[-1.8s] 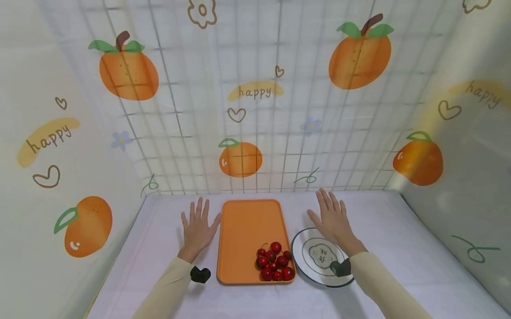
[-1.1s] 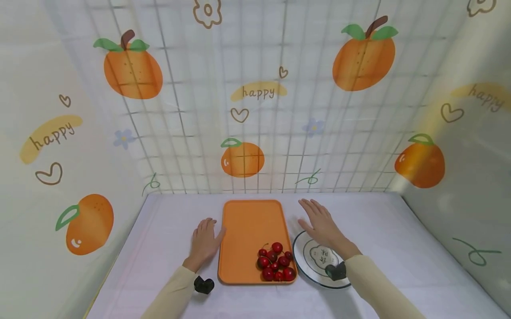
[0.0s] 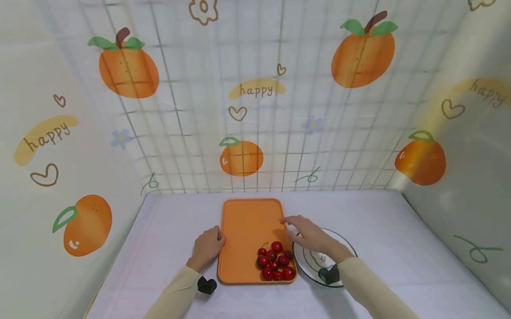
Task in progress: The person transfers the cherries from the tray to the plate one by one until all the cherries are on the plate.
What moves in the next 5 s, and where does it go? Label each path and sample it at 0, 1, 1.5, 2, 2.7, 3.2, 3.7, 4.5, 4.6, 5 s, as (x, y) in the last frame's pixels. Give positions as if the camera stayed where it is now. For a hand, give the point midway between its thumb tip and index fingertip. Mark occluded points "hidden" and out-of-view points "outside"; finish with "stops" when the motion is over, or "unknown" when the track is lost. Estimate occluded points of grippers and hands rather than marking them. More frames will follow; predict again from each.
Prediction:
red cherry: (276, 246) (275, 246) (279, 237) (290, 232) (303, 236) (307, 238) stops
right hand: (297, 224) (290, 242) (293, 236) (302, 230) (315, 235) (316, 236) (314, 233) (298, 233) (296, 235) (293, 239)

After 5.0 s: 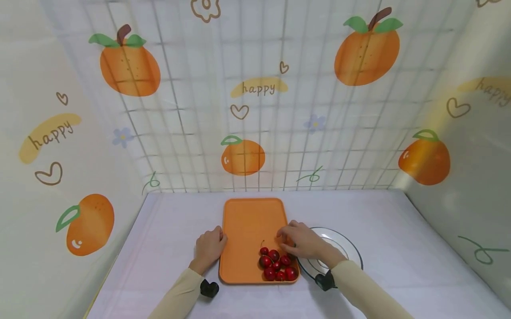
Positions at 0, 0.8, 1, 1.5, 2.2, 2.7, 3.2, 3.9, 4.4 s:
small dark red cherry: (291, 256) hidden hidden hidden hidden (293, 244) (300, 231) (317, 230) (319, 238)
right hand: (294, 239) (292, 245) (293, 245) (294, 244) (297, 248) (296, 239) (304, 228) (323, 228) (325, 235)

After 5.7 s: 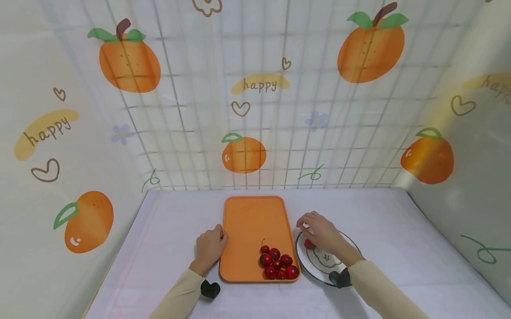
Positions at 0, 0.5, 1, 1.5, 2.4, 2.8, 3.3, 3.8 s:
small red cherry with stem: (265, 249) (265, 249) (265, 249) (265, 249) (265, 249) (267, 244) (276, 227) (289, 223)
right hand: (313, 226) (300, 228) (285, 230) (278, 238) (283, 239) (286, 234) (295, 220) (310, 217)

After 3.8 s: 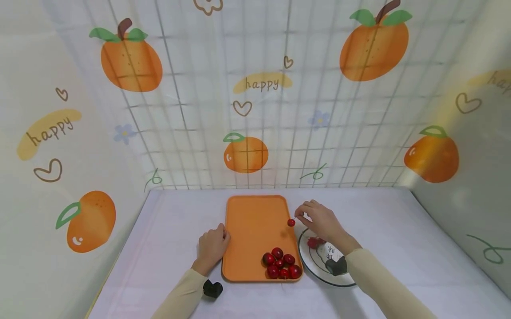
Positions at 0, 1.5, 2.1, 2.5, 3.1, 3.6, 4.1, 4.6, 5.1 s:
small red cherry with stem: (291, 222) (313, 235) stops
right hand: (312, 216) (324, 224) (321, 224) (314, 222) (300, 230) (293, 238) (291, 244) (289, 250) (289, 249)

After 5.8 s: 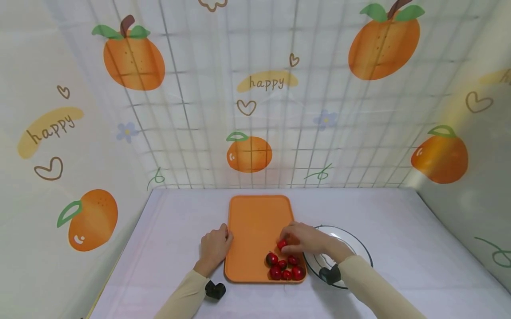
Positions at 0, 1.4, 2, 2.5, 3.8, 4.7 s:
red cherry: (282, 245) (319, 219) (329, 226) (328, 230) (343, 247) (343, 247)
right hand: (295, 243) (329, 219) (339, 226) (337, 231) (318, 224) (289, 237)

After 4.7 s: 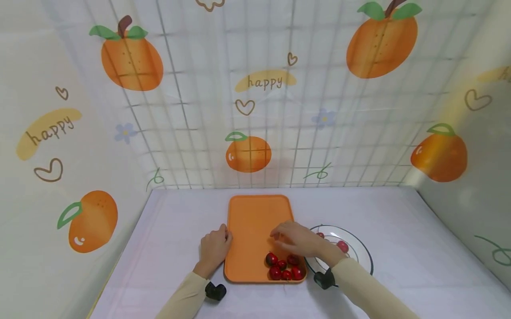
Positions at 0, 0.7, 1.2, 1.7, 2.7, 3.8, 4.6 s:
large dark red cherry: (271, 259) (271, 259) (271, 256) (271, 249) (289, 229) (320, 219) (327, 228)
right hand: (288, 237) (284, 248) (284, 253) (283, 245) (302, 228) (331, 219) (338, 228)

